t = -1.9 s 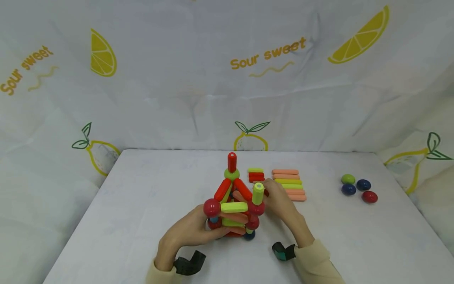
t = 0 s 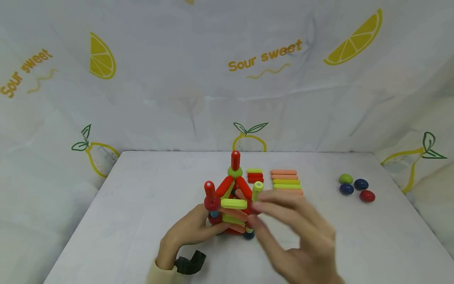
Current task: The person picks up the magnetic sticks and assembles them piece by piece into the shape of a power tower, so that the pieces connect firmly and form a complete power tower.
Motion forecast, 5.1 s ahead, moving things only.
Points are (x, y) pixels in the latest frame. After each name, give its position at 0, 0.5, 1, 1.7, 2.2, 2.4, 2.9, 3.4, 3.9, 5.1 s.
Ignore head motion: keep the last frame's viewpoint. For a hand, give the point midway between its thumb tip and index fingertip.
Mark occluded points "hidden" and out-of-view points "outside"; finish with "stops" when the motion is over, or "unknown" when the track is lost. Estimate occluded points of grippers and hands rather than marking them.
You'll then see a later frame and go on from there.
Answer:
red magnetic ball: (367, 196) (369, 195) (370, 195) (357, 169) (280, 140) (253, 141) (235, 144) stops
blue magnetic ball: (346, 189) (346, 189) (346, 189) (346, 189) (346, 189) (346, 189) (346, 189) (346, 189) (346, 189) (321, 164)
left hand: (239, 218) (222, 203) stops
right hand: (266, 217) (355, 178) (376, 196) (359, 168) (281, 143) (255, 144) (236, 149) (251, 144) (342, 161) (325, 166)

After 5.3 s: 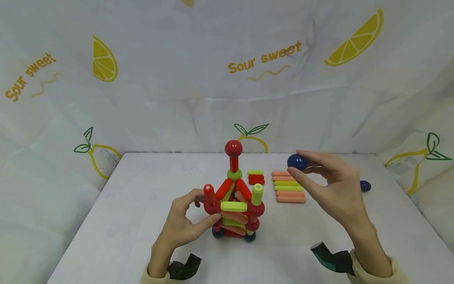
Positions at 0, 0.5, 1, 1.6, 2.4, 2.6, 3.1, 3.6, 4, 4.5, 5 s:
blue magnetic ball: (297, 163) (259, 181) stops
blue magnetic ball: (365, 186) (365, 186) (364, 186) (364, 186) (307, 148) (231, 183) (210, 183) stops
long pink magnetic stick: (292, 200) (292, 200) (292, 200) (292, 200) (292, 200) (292, 200) (292, 200) (292, 200) (292, 200) (286, 204) (296, 149)
right hand: (301, 166) (260, 185) (343, 156) (369, 186) (307, 156) (241, 187) (206, 191) (242, 177) (292, 187) (287, 206) (296, 149)

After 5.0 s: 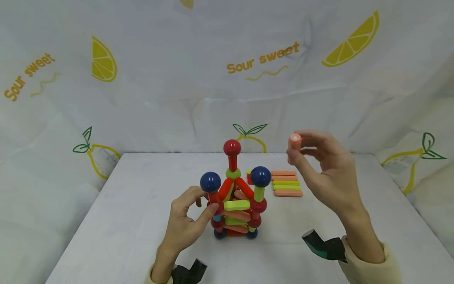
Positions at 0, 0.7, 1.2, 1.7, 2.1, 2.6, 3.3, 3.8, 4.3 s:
short red magnetic stick: (213, 197) (213, 197) (213, 197) (213, 197) (213, 197) (209, 186) (218, 172) (225, 162) (231, 158)
red magnetic ball: (232, 148) (232, 148) (232, 148) (232, 148) (232, 148) (237, 144) (258, 171) (258, 175) (258, 175)
blue magnetic ball: (260, 177) (260, 177) (260, 177) (260, 177) (260, 177) (255, 180) (210, 190) (208, 187) (208, 178)
blue magnetic ball: (210, 182) (210, 182) (210, 182) (210, 182) (210, 182) (207, 171) (219, 150) (222, 149) (229, 145)
long pink magnetic stick: (294, 148) (234, 184) (234, 194) (235, 193) (237, 194) (230, 189) (217, 170) (218, 169) (221, 167)
left hand: (221, 199) (221, 198) (221, 198) (222, 198) (223, 204) (214, 198) (234, 202) (235, 200) (233, 197)
right hand: (294, 149) (234, 187) (233, 198) (231, 195) (255, 177) (254, 207) (233, 231) (278, 214) (284, 200)

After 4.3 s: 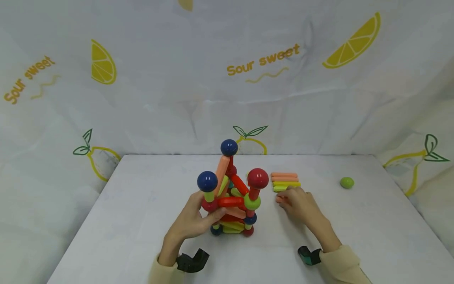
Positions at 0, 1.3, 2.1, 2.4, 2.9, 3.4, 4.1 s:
short red magnetic stick: (231, 160) (232, 161) (232, 161) (232, 161) (235, 160) (256, 172) (257, 188)
red magnetic ball: (258, 178) (252, 180) (252, 180) (252, 180) (253, 182) (229, 192) (208, 177)
blue magnetic ball: (207, 181) (206, 179) (205, 179) (205, 178) (204, 174) (212, 154) (229, 145)
blue magnetic ball: (229, 148) (230, 147) (230, 147) (230, 147) (234, 147) (257, 158) (258, 172)
long pink magnetic stick: (221, 170) (223, 166) (223, 166) (223, 166) (224, 167) (237, 168) (240, 171)
long pink magnetic stick: (282, 199) (227, 185) (227, 187) (231, 190) (229, 189) (219, 174) (223, 172)
left hand: (233, 199) (210, 183) (210, 184) (215, 189) (212, 201) (224, 196) (233, 198)
right hand: (284, 203) (225, 189) (224, 186) (252, 174) (252, 208) (239, 226) unknown

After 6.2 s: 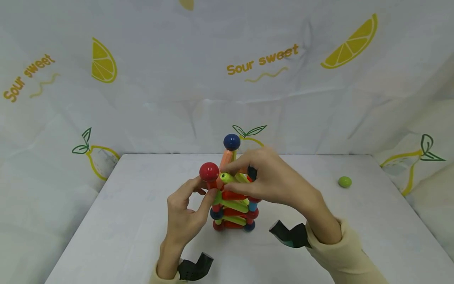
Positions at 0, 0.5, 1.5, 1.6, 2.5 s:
right hand: (229, 184) (227, 183) (259, 184) unknown

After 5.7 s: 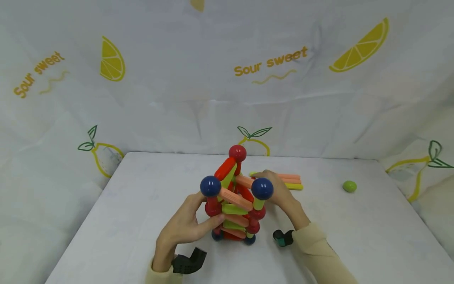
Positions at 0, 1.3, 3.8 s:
short red magnetic stick: (212, 201) (211, 197) (233, 163)
red magnetic ball: (238, 153) (240, 152) (261, 181)
blue magnetic ball: (262, 189) hidden (212, 185)
blue magnetic ball: (210, 186) (210, 181) (231, 149)
long pink magnetic stick: (236, 200) (230, 196) (226, 175)
long pink magnetic stick: (244, 181) hidden (236, 194)
long yellow-green magnetic stick: (228, 177) (233, 170) (241, 177)
short red magnetic stick: (225, 168) (226, 165) (245, 164)
short red magnetic stick: hidden (235, 186) (222, 165)
left hand: (231, 205) (234, 199) (224, 197)
right hand: (258, 182) (232, 192) (260, 170)

